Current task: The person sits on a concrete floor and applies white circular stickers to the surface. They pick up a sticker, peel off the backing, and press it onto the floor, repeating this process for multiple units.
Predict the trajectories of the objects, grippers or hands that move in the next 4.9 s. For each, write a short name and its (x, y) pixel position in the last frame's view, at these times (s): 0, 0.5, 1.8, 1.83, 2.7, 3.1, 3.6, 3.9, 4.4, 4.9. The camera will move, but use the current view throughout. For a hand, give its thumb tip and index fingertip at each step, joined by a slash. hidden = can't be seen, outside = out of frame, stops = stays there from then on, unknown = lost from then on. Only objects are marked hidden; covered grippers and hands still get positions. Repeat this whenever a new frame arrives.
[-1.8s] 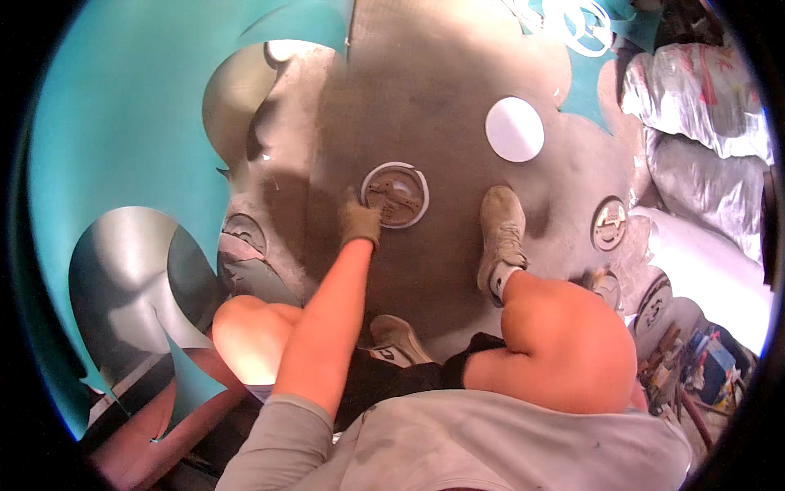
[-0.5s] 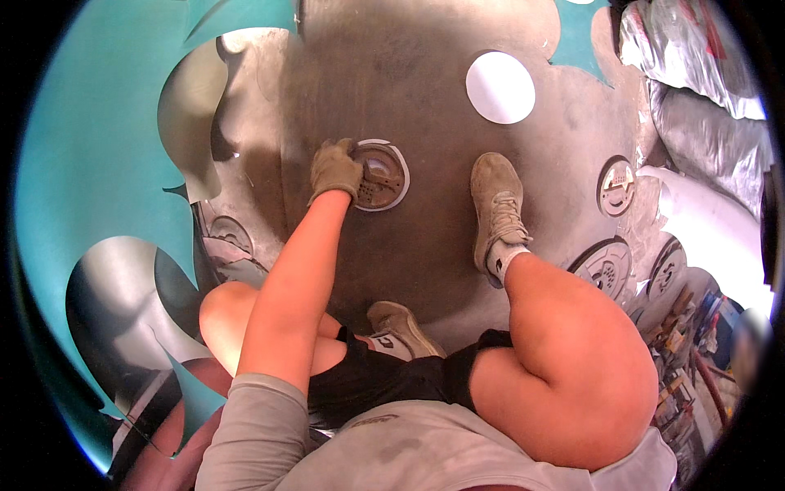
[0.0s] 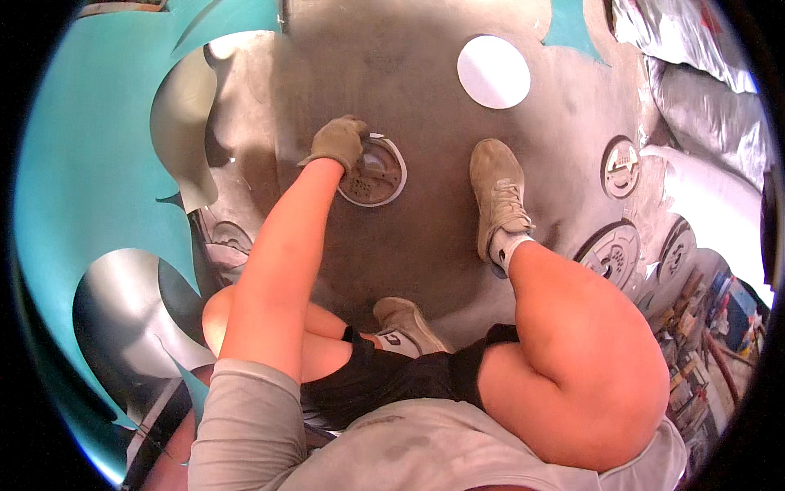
round metal template plate: (370, 172) (384, 218) (391, 269) (391, 269) (391, 269) (391, 269) (391, 269) (391, 269) hidden hidden
white plastic disc: (372, 169) (372, 169) (367, 180) (365, 181) (319, 241) (332, 248) (334, 259) (331, 257) (370, 271) (372, 294)
yellow and black utility knife: hidden (566, 160) (542, 138) (540, 137) stops
thin white plastic offcut ring: hidden hidden hidden hidden (276, 180) (295, 197) (302, 197) (305, 198) (340, 243) (354, 259)
left hand: (356, 140)/(360, 132) (393, 215)/(396, 200) (372, 196)/(396, 142) (368, 192)/(390, 142) (257, 251)/(261, 226) (287, 245)/(292, 233) (298, 268)/(295, 255) (296, 265)/(292, 247) (361, 276)/(357, 259) (367, 291)/(362, 278)
right hand: (565, 292)/(559, 299) (558, 157)/(559, 157) (502, 173)/(517, 125) (501, 173)/(515, 127) (328, 177)/(338, 181) (329, 198)/(351, 201) (340, 201)/(367, 204) (354, 216)/(379, 209) (365, 248)/(390, 238) (372, 268)/(388, 257)

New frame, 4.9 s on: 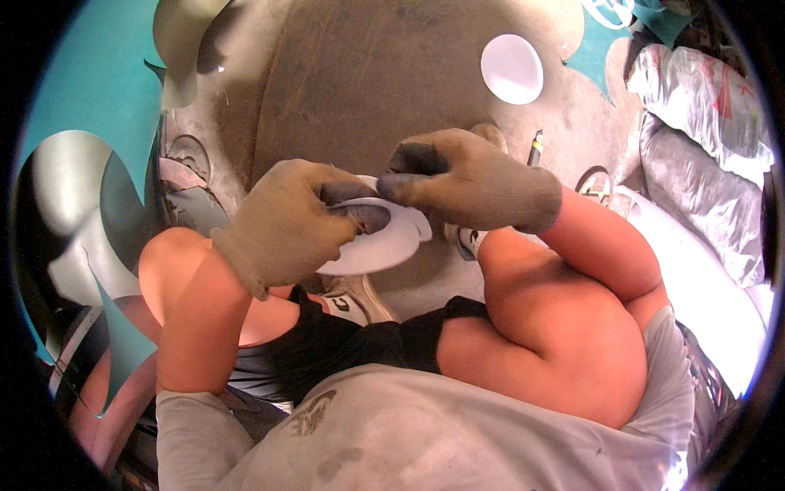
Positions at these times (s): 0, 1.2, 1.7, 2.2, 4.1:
white plastic disc: (365, 233) (367, 255) (372, 259) (370, 263) (361, 266)
thin white plastic offcut ring: (370, 183) (384, 206) (388, 205) (386, 203) (376, 195)
left hand: (381, 221)/(370, 208) (370, 258)/(374, 223) (370, 254)/(376, 222) (384, 249)/(374, 226) (369, 245)/(364, 227)
right hand: (394, 196)/(404, 194) (425, 238)/(399, 214) (422, 230)/(398, 205) (417, 225)/(393, 206) (411, 223)/(391, 204)

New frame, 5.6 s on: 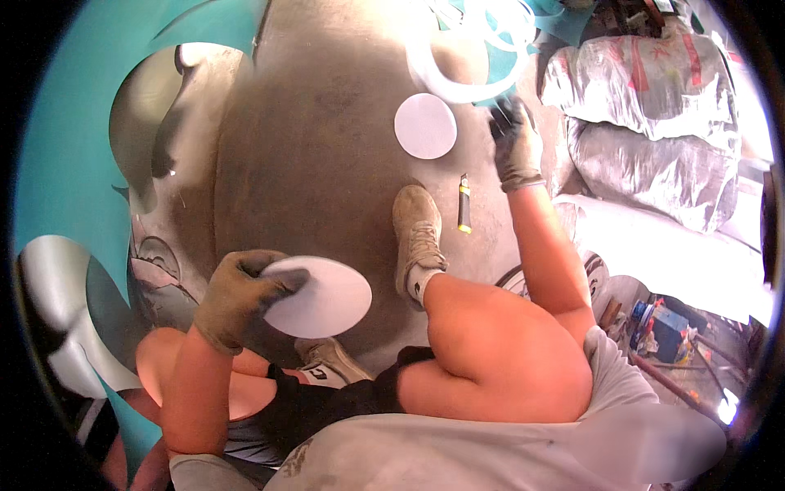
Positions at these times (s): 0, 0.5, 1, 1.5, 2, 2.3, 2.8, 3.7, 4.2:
white plastic disc: (314, 296) (306, 255) (304, 199) stops
yellow and black utility knife: (464, 204) (464, 197) (432, 185) (331, 176) (322, 173) (321, 172) (322, 171) (334, 177) (338, 182)
left hand: (304, 278)/(299, 272) (306, 229)/(293, 236) (313, 181)/(304, 149) (306, 225)/(312, 191) (312, 220)/(312, 184) (316, 220)/(316, 181) (317, 215)/(314, 183) (320, 226)/(318, 180) (318, 224)/(316, 181)
right hand: (510, 104)/(502, 100) (454, 202)/(475, 189) (428, 171)/(422, 171) (327, 183)/(335, 178) (325, 179)/(334, 177) (332, 178)/(334, 176) (332, 179)/(333, 177) (341, 185)/(345, 184) (339, 193)/(344, 192)

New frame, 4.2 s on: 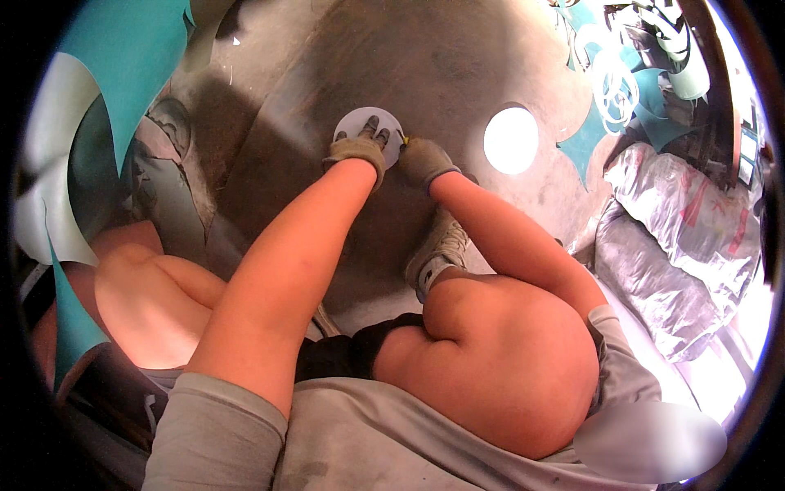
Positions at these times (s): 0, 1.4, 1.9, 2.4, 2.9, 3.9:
round metal template plate: (337, 246) (337, 246) (329, 244) (326, 243) (322, 252) (318, 270)
white plastic disc: (369, 140) (398, 116) (476, 64) stops
white plastic disc: (510, 140) (510, 140) (510, 140) (491, 156) (451, 104) (437, 68)
yellow and black utility knife: (407, 142) (436, 133) (526, 134) (518, 141) (485, 138) (452, 111)
left hand: (368, 173)/(386, 129) (351, 177)/(335, 133) (328, 239)/(332, 212) (335, 249)/(334, 217) (332, 245)/(336, 234) (322, 270)/(320, 258)
right hand: (403, 154)/(405, 154) (427, 112)/(423, 123) (506, 143)/(532, 116) (501, 150)/(520, 126) (470, 127)/(465, 129) (439, 109)/(452, 105)

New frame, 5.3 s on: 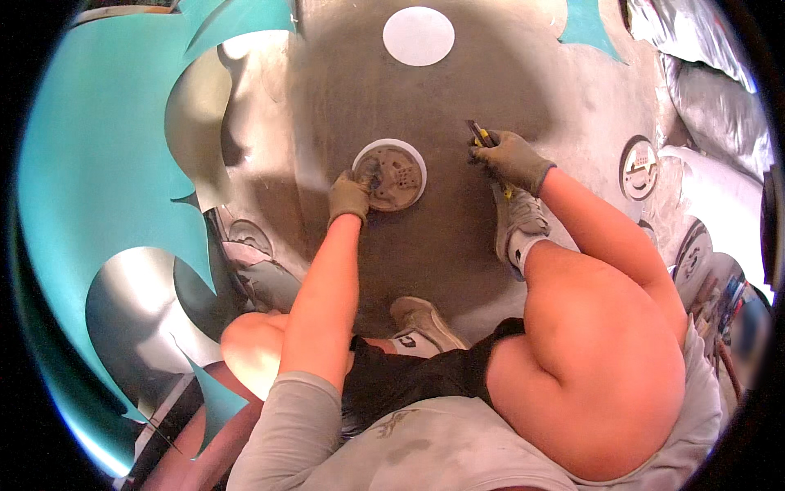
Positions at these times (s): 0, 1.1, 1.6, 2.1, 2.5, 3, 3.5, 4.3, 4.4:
yellow and black utility knife: (491, 156) (488, 163) (463, 107) (373, 140) (366, 148) (377, 143) (397, 146) (433, 163) (434, 166)
left hand: (371, 168)/(352, 172) (395, 180)/(409, 174) (416, 169)/(400, 171) (422, 163)/(414, 156) (425, 154)/(408, 143) (422, 164)/(408, 159) (419, 170)/(409, 169) (419, 168)/(403, 177) (415, 168)/(396, 177)
right hand: (472, 152)/(476, 152) (483, 158)/(465, 152) (454, 102)/(463, 117) (383, 144)/(393, 138) (380, 151)/(383, 144) (387, 144)/(396, 142) (406, 151)/(412, 150) (433, 170)/(439, 172) (433, 174)/(439, 177)

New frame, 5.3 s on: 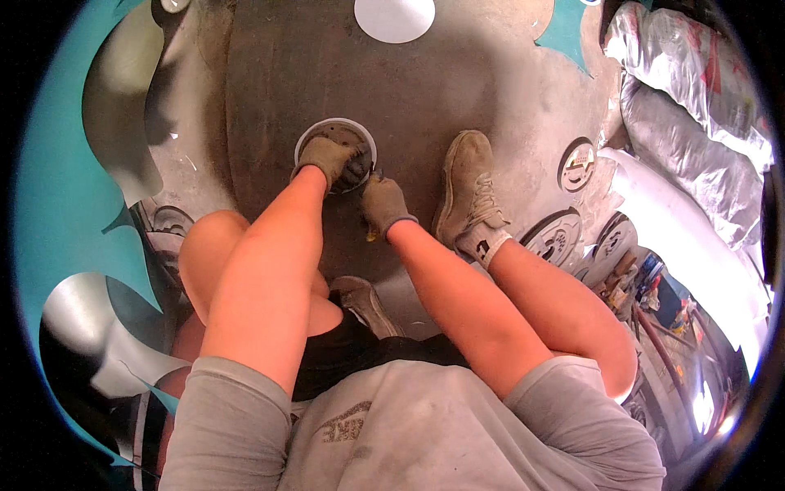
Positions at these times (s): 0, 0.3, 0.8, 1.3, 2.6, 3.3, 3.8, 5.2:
yellow and black utility knife: (373, 206) (359, 212) (339, 210) (329, 206) outside (224, 107) (312, 216) (298, 173)
left hand: (351, 149)/(342, 149) (357, 155)/(344, 148) (363, 147)/(349, 150) (361, 148)/(348, 158) (372, 143)/(350, 132) (335, 145)/(345, 139) (314, 130)/(329, 123) (314, 137)/(340, 132)
right hand: (366, 184)/(373, 184) (367, 180)/(364, 196) (352, 188)/(338, 198) (319, 192)/(319, 201) outside (212, 118)/(234, 113) (314, 213)/(312, 216) (293, 169)/(293, 162)

